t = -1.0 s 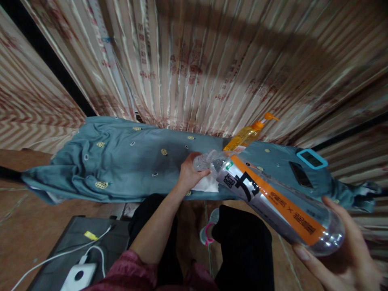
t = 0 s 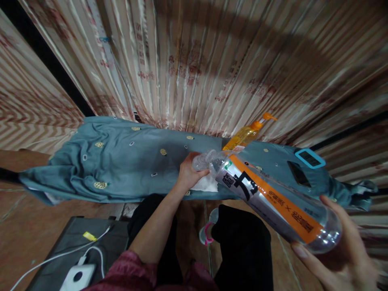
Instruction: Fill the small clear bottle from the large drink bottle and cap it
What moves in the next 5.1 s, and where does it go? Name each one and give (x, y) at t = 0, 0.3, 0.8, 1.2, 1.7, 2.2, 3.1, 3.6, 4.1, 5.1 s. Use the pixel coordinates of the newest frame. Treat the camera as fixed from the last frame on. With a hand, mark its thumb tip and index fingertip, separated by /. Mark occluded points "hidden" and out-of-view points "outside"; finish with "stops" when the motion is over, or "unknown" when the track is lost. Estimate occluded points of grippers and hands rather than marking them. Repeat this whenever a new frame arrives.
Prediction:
right hand: (287, 237)/(328, 203) (266, 227)/(307, 185) (284, 237)/(326, 201) (283, 236)/(323, 200) (284, 237)/(325, 201) (284, 235)/(325, 201) (286, 237)/(328, 202) (284, 235)/(326, 200) (285, 235)/(325, 199) (285, 238)/(328, 201)

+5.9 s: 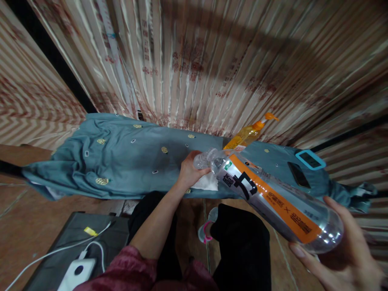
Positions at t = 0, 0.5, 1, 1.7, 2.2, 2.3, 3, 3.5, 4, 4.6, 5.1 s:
right hand: (283, 237)/(327, 202) (260, 227)/(304, 183) (285, 235)/(328, 200) (282, 235)/(326, 201) (285, 234)/(329, 199) (284, 234)/(325, 199) (284, 235)/(325, 199) (283, 232)/(324, 197) (288, 236)/(327, 201) stops

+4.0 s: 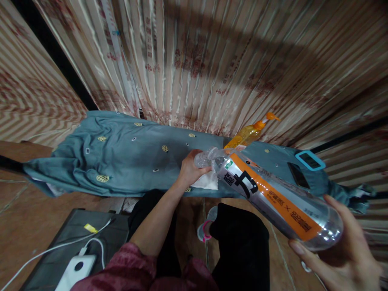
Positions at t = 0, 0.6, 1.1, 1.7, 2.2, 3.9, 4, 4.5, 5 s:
right hand: (287, 234)/(327, 200) (285, 235)/(326, 197) (288, 236)/(327, 198) (283, 235)/(324, 198) (284, 235)/(326, 197) (284, 233)/(324, 196) stops

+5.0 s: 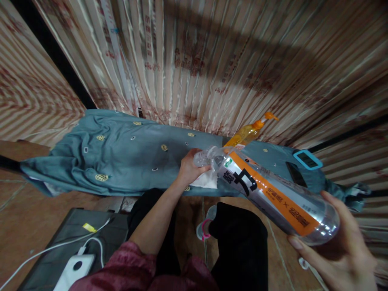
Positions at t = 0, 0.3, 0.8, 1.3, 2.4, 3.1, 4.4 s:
right hand: (282, 231)/(320, 192) (283, 230)/(320, 191) (281, 232)/(320, 193) (285, 233)/(323, 197) (287, 229)/(329, 193) (287, 234)/(331, 195) (286, 233)/(333, 197)

